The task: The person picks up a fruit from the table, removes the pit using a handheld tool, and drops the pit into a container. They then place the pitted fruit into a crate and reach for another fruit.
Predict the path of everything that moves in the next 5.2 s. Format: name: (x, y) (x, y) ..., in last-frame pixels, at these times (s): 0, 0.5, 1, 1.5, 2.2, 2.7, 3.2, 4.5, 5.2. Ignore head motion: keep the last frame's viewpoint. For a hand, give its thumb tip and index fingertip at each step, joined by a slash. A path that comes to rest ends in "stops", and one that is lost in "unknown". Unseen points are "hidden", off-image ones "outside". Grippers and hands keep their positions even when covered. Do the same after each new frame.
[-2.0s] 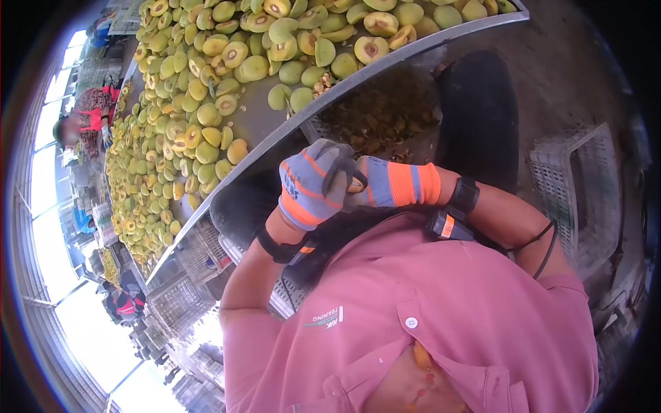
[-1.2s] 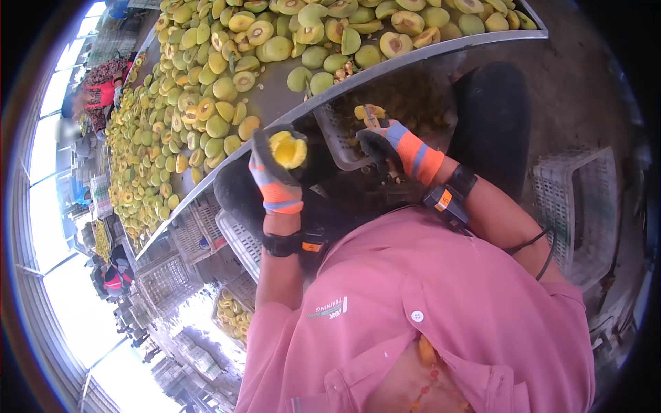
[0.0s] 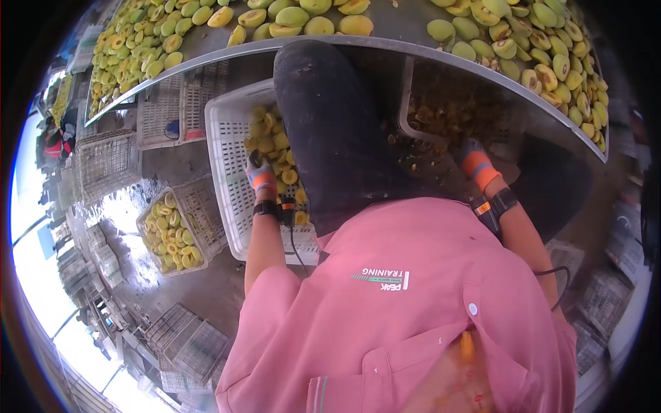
wooden-handled pitting tool: (469, 117) (465, 122) (461, 127) (502, 108) (487, 116) (486, 137) (468, 123) (451, 127) (456, 126)
orange-yellow fruit half: (355, 26) (355, 26) (372, 23) (462, 69) (491, 90) (490, 123) (294, 67) hidden hidden
yellow fruit half: (365, 5) (365, 5) (365, 5) (365, 5) (365, 5) (365, 5) (365, 5) (239, 47) hidden
yellow fruit half: (349, 1) (349, 1) (349, 1) (349, 1) (349, 1) (349, 1) (349, 1) (349, 1) (355, 22)
left hand: (264, 154)/(258, 150) (247, 88)/(245, 85) (392, 30)/(370, 11) (489, 79)/(474, 47) (509, 91)/(507, 83) (516, 117)/(514, 118) (330, 54)/(322, 51) (273, 40)/(262, 36) (356, 19)/outside
right hand: (455, 155)/(459, 144) (458, 139)/(464, 134) (457, 138)/(458, 129) (495, 119)/(488, 107) (478, 126)/(469, 124) (483, 157)/(474, 161) (461, 126)/(454, 134) (454, 140)/(452, 134) (457, 136)/(455, 135)

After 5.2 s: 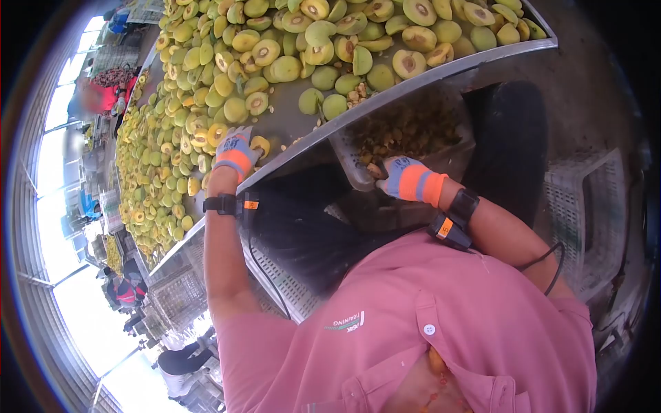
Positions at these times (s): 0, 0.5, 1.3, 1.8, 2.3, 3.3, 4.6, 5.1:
wooden-handled pitting tool: (376, 170) (372, 146) (377, 148) (375, 148) (372, 157) (369, 200) (378, 151) (374, 152)
yellow fruit half: (259, 147) (324, 139) (356, 148) (365, 140) (366, 150) (359, 188) hidden hidden
yellow fruit half: (217, 134) (217, 134) (217, 134) (217, 134) (217, 134) (217, 134) (218, 126) (347, 148)
left hand: (255, 149)/(249, 124) (299, 130)/(317, 113) (343, 134)/(350, 118) (359, 139)/(358, 120) (356, 144)/(363, 127) (358, 171)/(365, 174) (229, 126)/(209, 120) (353, 157)/(342, 138)
right hand: (377, 182)/(385, 174) (365, 166)/(360, 161) (371, 166)/(369, 164) (365, 164)/(364, 162) (368, 176)/(372, 171) (373, 214)/(365, 222) (368, 163)/(376, 172) (362, 172)/(357, 164)

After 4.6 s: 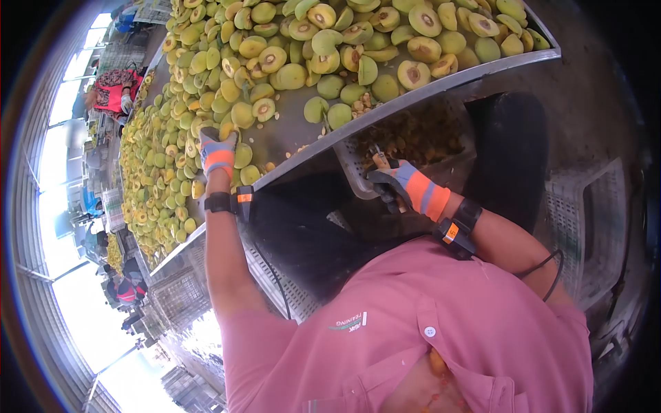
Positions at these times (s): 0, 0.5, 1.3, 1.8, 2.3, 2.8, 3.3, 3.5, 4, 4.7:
wooden-handled pitting tool: (381, 161) (377, 163) (377, 176) (389, 201) (392, 163) (391, 153) (419, 151) (412, 153) (383, 164) (382, 164)
yellow fruit half: (224, 131) (357, 160) (374, 169) (389, 197) (306, 231) hidden hidden hidden hidden hidden
pale green fruit half: (264, 109) (264, 109) (264, 109) (264, 109) (264, 109) (264, 109) (264, 109) (272, 113) (340, 156) (374, 157)
left hand: (234, 132)/(215, 125) (357, 167)/(347, 148) (361, 153)/(365, 144) (378, 171)/(389, 168) (293, 209)/(298, 201) (238, 175)/(224, 167) (272, 112)/(248, 102) (277, 111)/(250, 104) (349, 155)/(336, 134) (370, 151)/(370, 136)
right hand: (371, 173)/(379, 182) (366, 183)/(361, 175) (372, 193)/(370, 190) (395, 216)/(404, 225) (380, 177)/(384, 186) (384, 167)/(390, 158) (416, 180)/(415, 173) (405, 185)/(408, 180) (377, 191)/(374, 193) (373, 176)/(377, 177)

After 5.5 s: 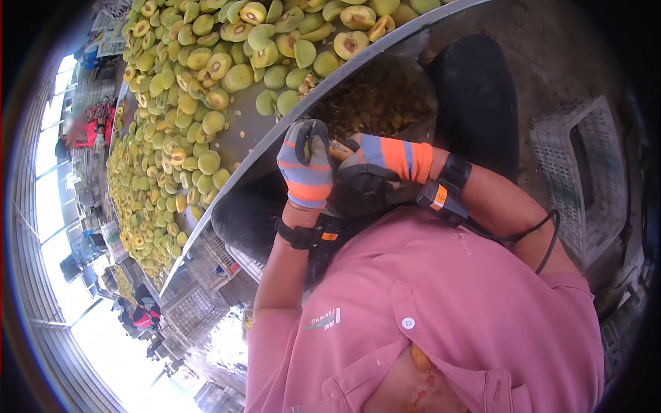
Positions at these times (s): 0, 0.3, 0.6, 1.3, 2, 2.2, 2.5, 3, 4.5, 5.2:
wooden-handled pitting tool: (340, 152) (343, 161) (342, 152) (342, 171) (339, 172) (341, 177) (351, 134) (347, 137) (324, 121) (329, 117)
green-skinned yellow fruit half: (209, 162) (209, 162) (209, 162) (209, 162) (209, 162) (209, 162) (209, 162) (208, 158) (304, 150) (266, 147)
left hand: (315, 134)/(319, 125) (311, 151)/(323, 135) (325, 131)/(327, 126) (312, 135)/(337, 140) (322, 138)/(335, 137) (306, 137)/(320, 135) (207, 236)/(211, 229) (214, 159)/(193, 152) (314, 159)/(304, 125) (260, 152)/(250, 129)
right hand: (341, 176)/(347, 180) (345, 183)/(342, 185) (346, 176)/(345, 171) (356, 189)/(354, 199) (349, 193)/(346, 201) (347, 199)/(345, 209) (336, 149)/(347, 156) (336, 148)/(351, 157) (308, 134)/(320, 150) (313, 147)/(313, 139)

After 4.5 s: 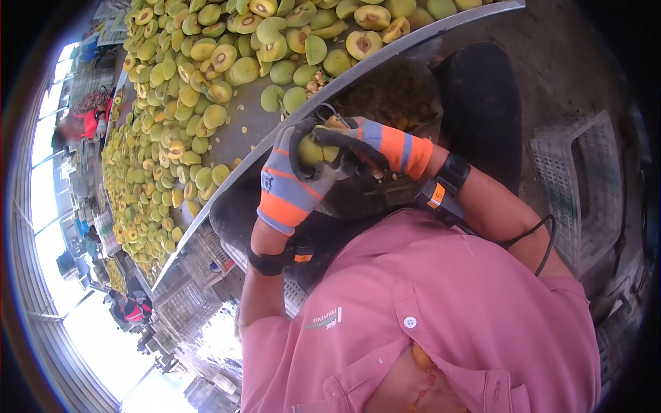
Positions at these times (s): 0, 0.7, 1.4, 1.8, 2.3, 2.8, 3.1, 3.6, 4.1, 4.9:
wooden-handled pitting tool: (336, 122) (342, 118) (332, 134) (335, 143) (341, 162) (353, 149) (343, 160) (345, 148) (343, 126) (342, 139)
green-skinned yellow fruit half: (313, 151) (272, 145) (299, 130) (317, 137) (322, 155) (256, 232) (233, 263) hidden hidden hidden
green-skinned yellow fruit half: (329, 146) (318, 144) (240, 107) (240, 107) (240, 107) (240, 107) (240, 107) (240, 102) (299, 126) (320, 128)
left hand: (323, 161)/(316, 125) (266, 150)/(257, 125) (305, 122)/(290, 107) (333, 135)/(310, 115) (308, 124)/(331, 134) (235, 171)/(241, 163) (206, 225)/(201, 230) (252, 100)/(236, 95) (300, 140)/(294, 118) (318, 128)/(318, 111)
right hand: (319, 135)/(329, 152) (325, 149)/(323, 140) (318, 152)/(314, 149) (334, 162)/(330, 161) (343, 179)/(352, 168) (362, 161)/(365, 158) (353, 171)/(351, 166) (348, 156)/(351, 152) (331, 150)/(336, 153) (336, 161)/(346, 169)

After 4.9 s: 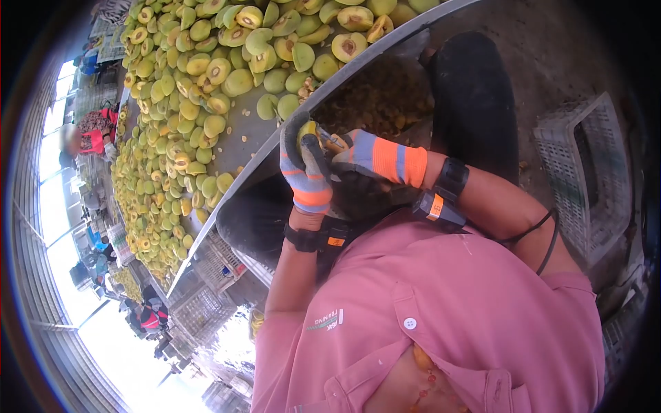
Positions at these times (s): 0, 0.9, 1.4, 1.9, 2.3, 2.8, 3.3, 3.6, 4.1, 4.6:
wooden-handled pitting tool: (334, 142) (338, 150) (334, 151) (336, 149) (338, 158) (342, 162) (345, 168) (342, 180) (339, 176) (343, 150)
green-skinned yellow fruit half: (308, 134) (313, 140) (324, 146) (324, 142) (313, 147) (317, 154) (336, 172) (321, 166) (330, 155) (201, 254)
left hand: (305, 134)/(306, 117) (315, 139)/(314, 125) (316, 138)/(313, 128) (309, 127)/(314, 121) (325, 142)/(329, 128) (327, 149)/(330, 136) (339, 149)/(341, 144) (328, 161)/(330, 149) (330, 152)/(327, 137) (203, 242)/(201, 238)
right hand: (329, 164)/(340, 171) (336, 171)/(346, 172) (333, 168)/(340, 162) (329, 166)/(338, 163) (338, 186)/(338, 189) (339, 182)/(345, 186) (346, 189)/(352, 188) (345, 191)/(342, 202) (337, 197)/(339, 207) (328, 166)/(340, 172)

